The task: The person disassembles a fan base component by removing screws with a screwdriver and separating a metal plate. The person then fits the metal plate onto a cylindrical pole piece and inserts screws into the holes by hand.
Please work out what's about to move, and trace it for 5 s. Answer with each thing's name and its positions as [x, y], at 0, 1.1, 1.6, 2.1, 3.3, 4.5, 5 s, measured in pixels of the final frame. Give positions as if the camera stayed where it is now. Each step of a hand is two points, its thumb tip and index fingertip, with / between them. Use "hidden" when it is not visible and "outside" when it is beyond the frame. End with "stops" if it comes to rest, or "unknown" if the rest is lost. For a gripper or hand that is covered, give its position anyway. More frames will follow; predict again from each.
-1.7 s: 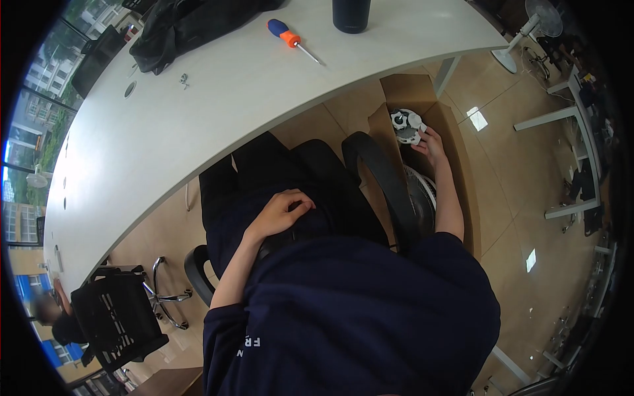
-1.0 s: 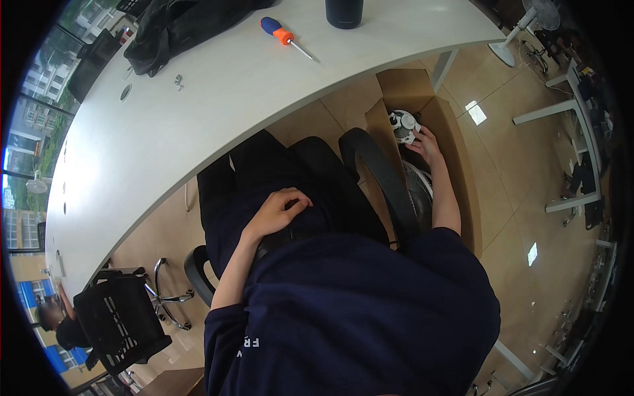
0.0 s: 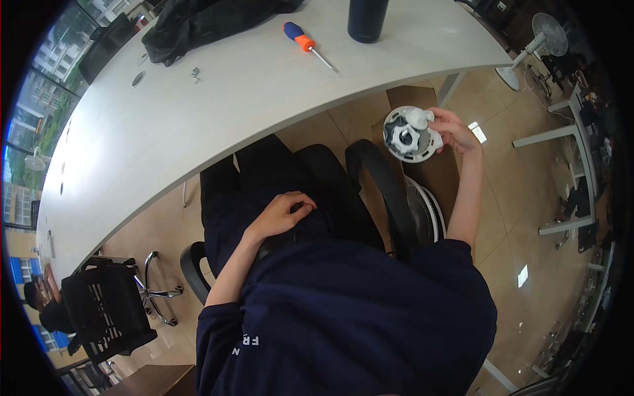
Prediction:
white round slotted plastic cover: [411, 136] [216, 181] [113, 162] [117, 144] [115, 134] stops
round gray metal plate with holes: [411, 142] [222, 186] hidden hidden [112, 134] stops
gray and white star-shaped knob assembly: [403, 136] [211, 187] [105, 166] [112, 142] [120, 120] stops
small white round cap: [418, 119] [228, 142] [116, 139] [128, 128] [145, 83] stops
white fan pole with flared end: hidden [387, 152] [387, 152] [387, 152] [387, 152] [420, 128] [463, 178]
left hand: [310, 208]/[314, 205] [233, 217]/[173, 171] [123, 173]/[96, 168] [126, 147]/[98, 152] [131, 134]/[97, 145] [275, 161]/[257, 123] [272, 173]/[259, 134]
right hand: [429, 122]/[420, 118] [225, 147]/[219, 150] [274, 222]/[269, 218] [277, 224]/[273, 217] [282, 225]/[274, 216] [430, 129]/[427, 122] [501, 173]/[510, 135]

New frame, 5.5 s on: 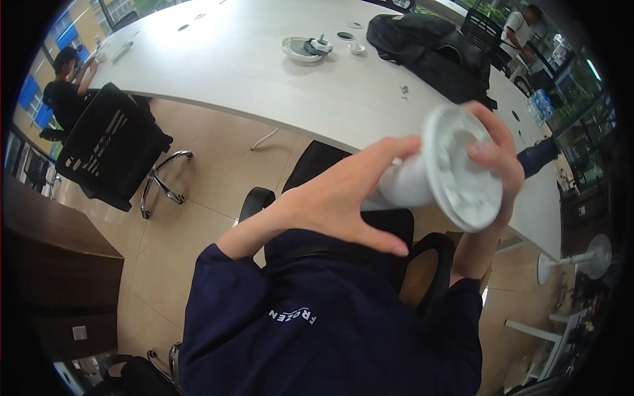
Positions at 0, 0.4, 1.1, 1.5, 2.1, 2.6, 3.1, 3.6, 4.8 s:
round gray metal plate with holes: [301, 49] [301, 49] [301, 49] [301, 49] [301, 49] [300, 46] [310, 33] [331, 20] [430, 85]
gray and white star-shaped knob assembly: [318, 47] [318, 47] [326, 26] [329, 39] stops
white fan pole with flared end: [451, 170] [344, 108] [333, 134] [328, 139] [332, 135] [332, 136] [332, 132] [321, 110] [352, 164]
left hand: [399, 246]/[418, 145] [332, 146]/[337, 98] [303, 121]/[331, 99] [302, 114]/[340, 102] [301, 111]/[344, 101] [300, 115]/[345, 101] [310, 110]/[338, 99] [310, 137]/[315, 83] [360, 209]/[351, 120]
right hand: [474, 149]/[450, 120] [325, 49]/[336, 37] [318, 28]/[326, 20] [321, 38]/[329, 33] [302, 54]/[317, 43] [302, 50]/[314, 38] [310, 29]/[320, 30] [343, 9]/outside [470, 79]/[468, 38]

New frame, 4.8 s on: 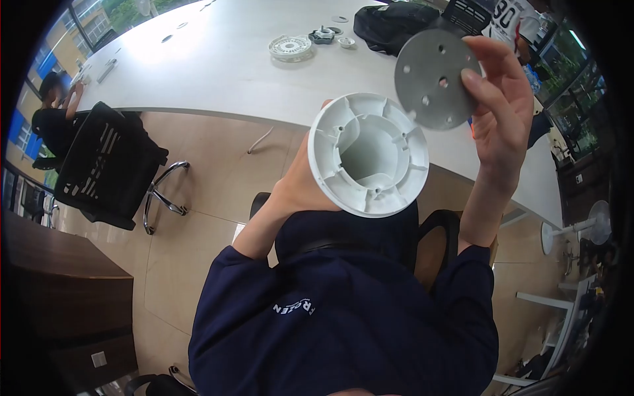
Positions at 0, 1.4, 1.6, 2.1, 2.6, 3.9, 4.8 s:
round gray metal plate with holes: [440, 80] [370, 136] [361, 125] [347, 109] [334, 108] [330, 89] [314, 74]
white fan pole with flared end: [369, 155] [364, 139] [355, 128] [340, 109] [334, 90] [324, 82] [310, 63]
left hand: [380, 197]/[367, 115] [390, 173]/[340, 106] [379, 159]/[325, 100] [364, 144]/[311, 77] [303, 89]/[327, 77] [307, 99]/[314, 70] [301, 71]/[295, 58]
right hand: [473, 73]/[468, 36] [386, 156]/[380, 127] [407, 231]/[411, 233] [392, 304]/[384, 297] [386, 308]/[382, 309] [395, 260]/[395, 262] [412, 259]/[413, 260]

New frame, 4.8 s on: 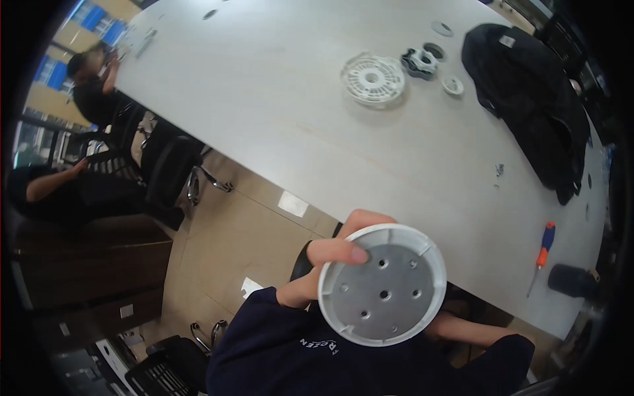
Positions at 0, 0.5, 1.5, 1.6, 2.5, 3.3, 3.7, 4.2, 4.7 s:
round gray metal plate with holes: [383, 292] [389, 309] [388, 379] [387, 382] outside [365, 379] [363, 383] [365, 391] outside
white fan pole with flared end: [382, 285] [383, 311] [381, 379] [382, 382] outside [364, 380] [360, 384] [362, 391] outside
left hand: [365, 292]/[365, 256] [391, 329]/[358, 287] [375, 382]/[393, 355] [365, 395]/[396, 356] outside/[386, 391] [334, 393]/[390, 344] outside/[390, 351] outside/[399, 362] outside/[398, 375]
right hand: [425, 336]/[426, 333] [415, 334]/[419, 324] [373, 388]/[378, 375] [374, 386]/[379, 373] outside/[386, 381] [500, 188]/[503, 179] [496, 192]/[501, 187] [509, 189]/[512, 185] [518, 196]/[515, 193]

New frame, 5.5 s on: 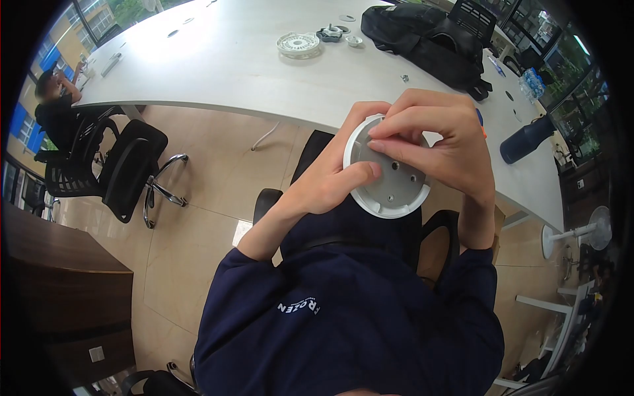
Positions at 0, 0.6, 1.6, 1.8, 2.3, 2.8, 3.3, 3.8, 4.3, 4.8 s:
round gray metal plate with holes: [393, 166] [394, 169] [394, 172] [394, 168] [394, 167] [356, 133] stops
white fan pole with flared end: [387, 167] [390, 168] [390, 170] [390, 168] [390, 168] [354, 137] stops
small silver screw: [371, 141] [376, 146] [377, 142] [372, 147] [374, 140] [331, 110] [325, 105] [326, 104] [326, 106] [330, 107]
left hand: [374, 171]/[389, 107] [375, 172]/[394, 107] [373, 172]/[391, 110] [373, 172]/[391, 109] [375, 171]/[391, 108] [334, 138]/[355, 83] [327, 128]/[347, 76] stops
right hand: [383, 144]/[379, 133] [388, 151]/[382, 140] [383, 151]/[377, 134] [380, 154]/[378, 139] [379, 150]/[379, 134] [422, 60]/[416, 62] [405, 79]/[407, 76] [395, 75]/[397, 68] [416, 66]/[414, 63] [400, 78]/[402, 75]

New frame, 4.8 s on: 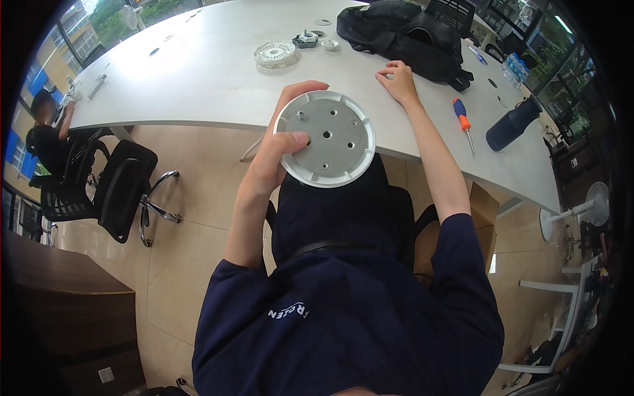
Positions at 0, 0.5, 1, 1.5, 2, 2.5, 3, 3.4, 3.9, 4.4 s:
round gray metal plate with holes: [325, 134] [329, 136] [337, 146] [337, 145] [338, 144] [336, 142] [333, 141] [334, 143] [336, 144] [340, 146]
white fan pole with flared end: [322, 138] [326, 140] [333, 150] [334, 148] [334, 147] [332, 146] [330, 145] [332, 146] [333, 147] [337, 149]
small silver screw: [299, 115] [303, 115] [311, 124] [312, 123] [312, 123] [310, 121] [308, 121] [309, 122] [310, 123] [314, 124]
small silver screw: hidden [385, 71] [365, 129] [362, 131] [363, 131] [364, 130] [361, 128] [360, 129] [366, 130] [371, 132]
right hand: [378, 77]/[380, 74] [395, 67]/[387, 60] [370, 135]/[366, 122] [365, 138]/[369, 127] [368, 136]/[370, 128] [358, 142]/[365, 128] [365, 138]/[363, 124] [365, 139]/[368, 125] [366, 138]/[367, 126] [368, 142]/[363, 122]

